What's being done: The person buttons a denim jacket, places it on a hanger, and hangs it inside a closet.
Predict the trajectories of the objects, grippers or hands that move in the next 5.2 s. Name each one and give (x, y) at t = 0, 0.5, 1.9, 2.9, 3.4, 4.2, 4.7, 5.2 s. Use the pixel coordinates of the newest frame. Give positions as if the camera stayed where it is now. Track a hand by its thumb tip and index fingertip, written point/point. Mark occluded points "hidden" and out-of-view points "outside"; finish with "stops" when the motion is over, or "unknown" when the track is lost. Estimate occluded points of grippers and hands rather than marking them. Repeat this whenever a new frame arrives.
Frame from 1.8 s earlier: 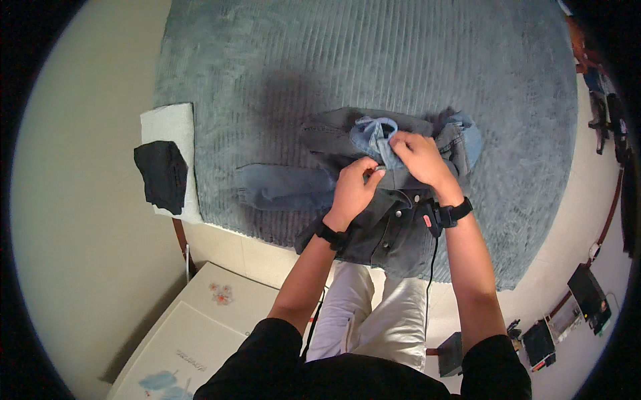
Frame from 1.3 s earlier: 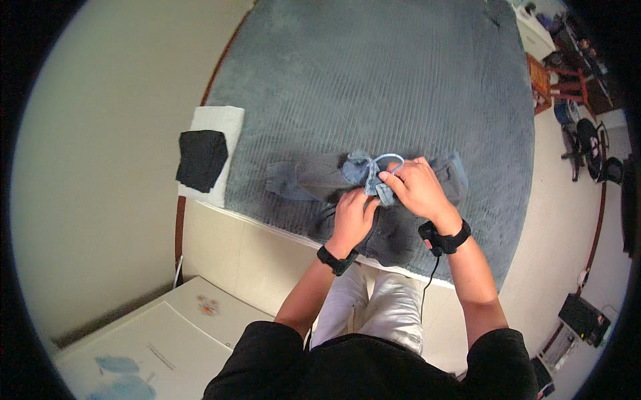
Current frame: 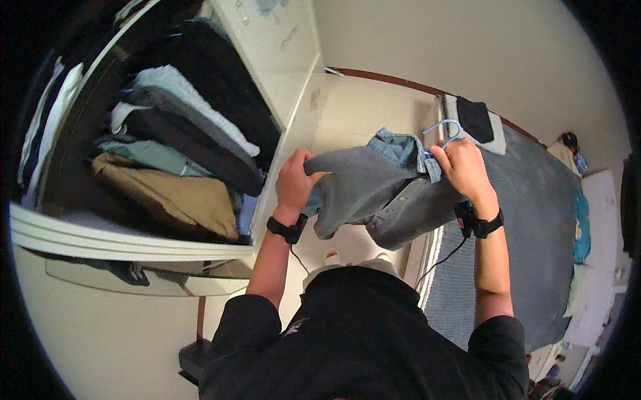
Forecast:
grey and blue denim jacket: (381, 192) (342, 175) (370, 188) (367, 195) (371, 203) (369, 205) (367, 210) (374, 209)
light blue hanger: (439, 148) (373, 141) (380, 165) (380, 169) (386, 182) (394, 180) (391, 175) (393, 185)
left hand: (331, 169)/(311, 157) (320, 169)/(299, 152) (345, 167)/(346, 161) (335, 179)/(340, 173) (340, 189)/(348, 184) (346, 184)/(349, 175) (358, 186)/(355, 174) (359, 181)/(351, 177)
right hand: (430, 146)/(446, 156) (367, 143)/(378, 146) (413, 167)/(428, 168) (417, 155)/(411, 162) (418, 165)/(414, 170) (417, 170)/(413, 179) (420, 161)/(416, 176) (424, 167)/(424, 181)

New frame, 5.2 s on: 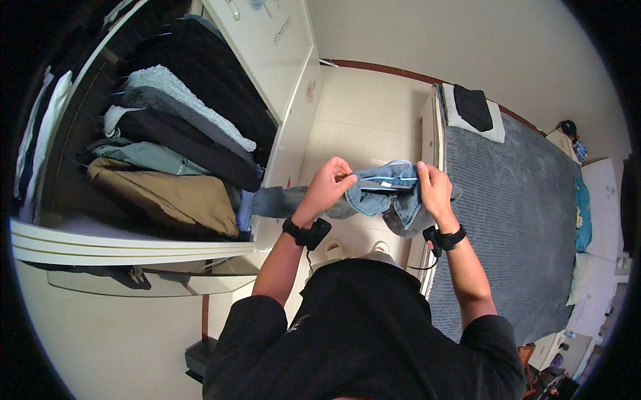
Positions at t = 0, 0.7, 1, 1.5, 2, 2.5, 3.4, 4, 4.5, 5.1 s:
grey and blue denim jacket: (371, 202) (373, 203) (367, 205) (374, 200) (399, 197) (418, 205) (365, 192) (293, 198) (232, 197) (185, 196)
light blue hanger: (389, 178) (398, 180) (387, 180) (389, 166) (430, 164) (433, 157) (354, 152) (256, 161) (180, 157) (116, 190)
left hand: (355, 175)/(347, 171) (357, 172)/(354, 158) (344, 164)/(342, 149) (367, 166)/(369, 162) (404, 160)/(410, 156) (404, 156)/(412, 150) (339, 158)/(338, 152) (212, 188)/(193, 181) (193, 213)/(177, 216) (194, 213)/(186, 214)
right hand: (419, 160)/(420, 173) (427, 160)/(426, 177) (410, 163)/(416, 179) (407, 176)/(406, 168) (445, 175)/(447, 174) (456, 165)/(455, 161) (401, 159)/(400, 155) (333, 156)/(354, 157) (257, 143)/(280, 143) (155, 172)/(169, 178)

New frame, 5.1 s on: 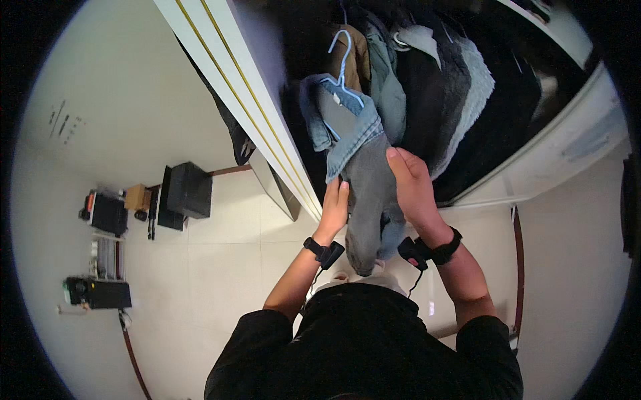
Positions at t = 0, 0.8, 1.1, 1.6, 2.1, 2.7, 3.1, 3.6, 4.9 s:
grey and blue denim jacket: (366, 175) (357, 149) (342, 127) (336, 92) (322, 75) (322, 106) (328, 107) (339, 117) (344, 120)
light blue hanger: (342, 82) (338, 69) (321, 44) (302, 2) outside (303, 3) stops
left hand: (346, 181)/(340, 164) (379, 193)/(362, 162) (364, 193)/(344, 157) (353, 171)/(329, 139) (340, 153)/(316, 132) (322, 163)/(300, 144) (342, 172)/(324, 161) (335, 177)/(341, 167) (350, 170)/(347, 161)
right hand: (389, 146)/(387, 165) (377, 136)/(380, 149) (357, 102)/(358, 116) (343, 64)/(346, 84) (333, 38)/(331, 51) (346, 84)/(340, 68) (334, 149)/(341, 127) (349, 135)/(344, 122) (367, 136)/(358, 128)

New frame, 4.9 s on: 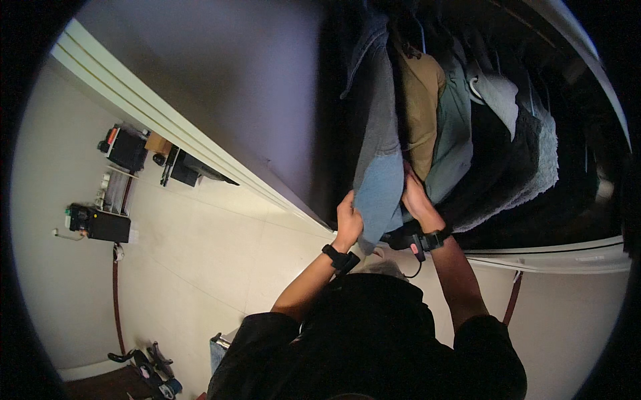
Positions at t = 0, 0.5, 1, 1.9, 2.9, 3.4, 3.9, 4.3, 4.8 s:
grey and blue denim jacket: (379, 145) (345, 145) (336, 128) (358, 135) (390, 123) (355, 120) (356, 127) (379, 124) (379, 124)
black jacket with light grey hood: (489, 145) (489, 145) (489, 145) (489, 145) (489, 145) (489, 145) (489, 145) (489, 145) (465, 152)
left hand: (367, 202)/(368, 190) (339, 206)/(343, 195) (338, 189)/(328, 176) (363, 202)/(347, 171) (358, 159)/(341, 143) (350, 184)/(347, 183) (356, 207)/(354, 196) (395, 240)/(402, 233) (427, 207)/(429, 184)
right hand: (397, 170)/(391, 157) (348, 160)/(344, 151) (386, 121)/(388, 113) (371, 174)/(365, 159) (416, 180)/(417, 178) (354, 173)/(361, 165) (371, 214)/(376, 210) (417, 231)/(425, 220) (427, 198)/(434, 184)

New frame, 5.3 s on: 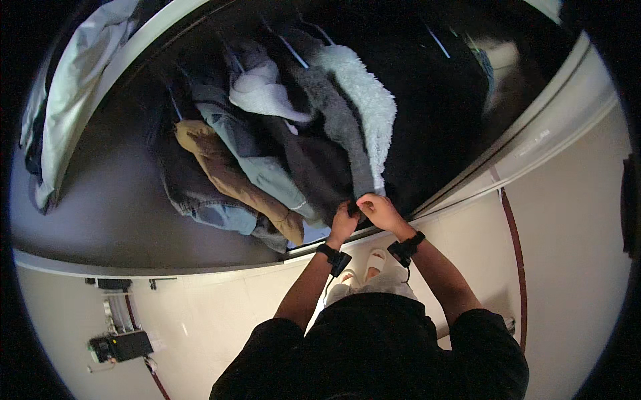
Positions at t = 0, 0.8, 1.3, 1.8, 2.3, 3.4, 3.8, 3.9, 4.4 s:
black garment on blue hanger: (451, 105) (451, 105) (451, 105) (461, 90) (435, 84) (429, 80) (433, 79) (433, 80) (439, 93)
blue denim garment: (485, 75) (485, 75) (485, 75) (476, 79) (457, 74) (471, 76) hidden hidden hidden
left hand: (360, 210)/(355, 198) (419, 168)/(418, 142) (410, 120)/(400, 88) (450, 127)/(456, 102) (439, 111)/(454, 84) (434, 105)/(450, 89) (439, 107)/(454, 92) (439, 108)/(456, 94) (439, 99)/(431, 82)
right hand: (365, 204)/(363, 198) (454, 130)/(479, 101) (453, 100)/(459, 84) (481, 94)/(488, 92) (458, 71)/(459, 75) (469, 67)/(479, 63) (463, 68)/(465, 68) (473, 68)/(475, 69) (451, 69)/(456, 67)

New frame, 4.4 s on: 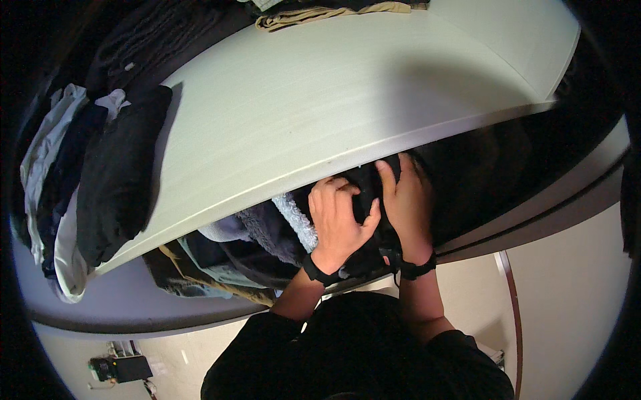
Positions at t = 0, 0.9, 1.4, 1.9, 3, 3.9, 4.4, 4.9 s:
black jacket with light grey hood: (245, 252) (245, 252) (245, 252) (245, 252) (245, 252) (245, 252) (239, 236) (215, 256)
dark grey fleece garment: (270, 232) (270, 232) (270, 232) (270, 232) (259, 209) (262, 225) (264, 237) (264, 237)
pale blue fluffy garment: (296, 220) (296, 220) (296, 220) (296, 220) (274, 195) (279, 209) (287, 225) (287, 225)
black garment on blue hanger: (369, 190) (382, 181) (407, 175) (416, 185) stops
left hand: (368, 198)/(353, 187) (359, 202)/(344, 186) (363, 201)/(326, 172) (345, 203)/(319, 166) (274, 229)/(252, 208) (275, 241)/(247, 218) (251, 244)/(237, 224) (237, 264)/(218, 252)
right hand: (383, 159)/(395, 149) (369, 169)/(385, 149) (384, 170)/(399, 151) (358, 186)/(368, 164) (274, 202)/(283, 206) (278, 220)/(284, 200) (237, 242)/(237, 209) (226, 269)/(209, 246)

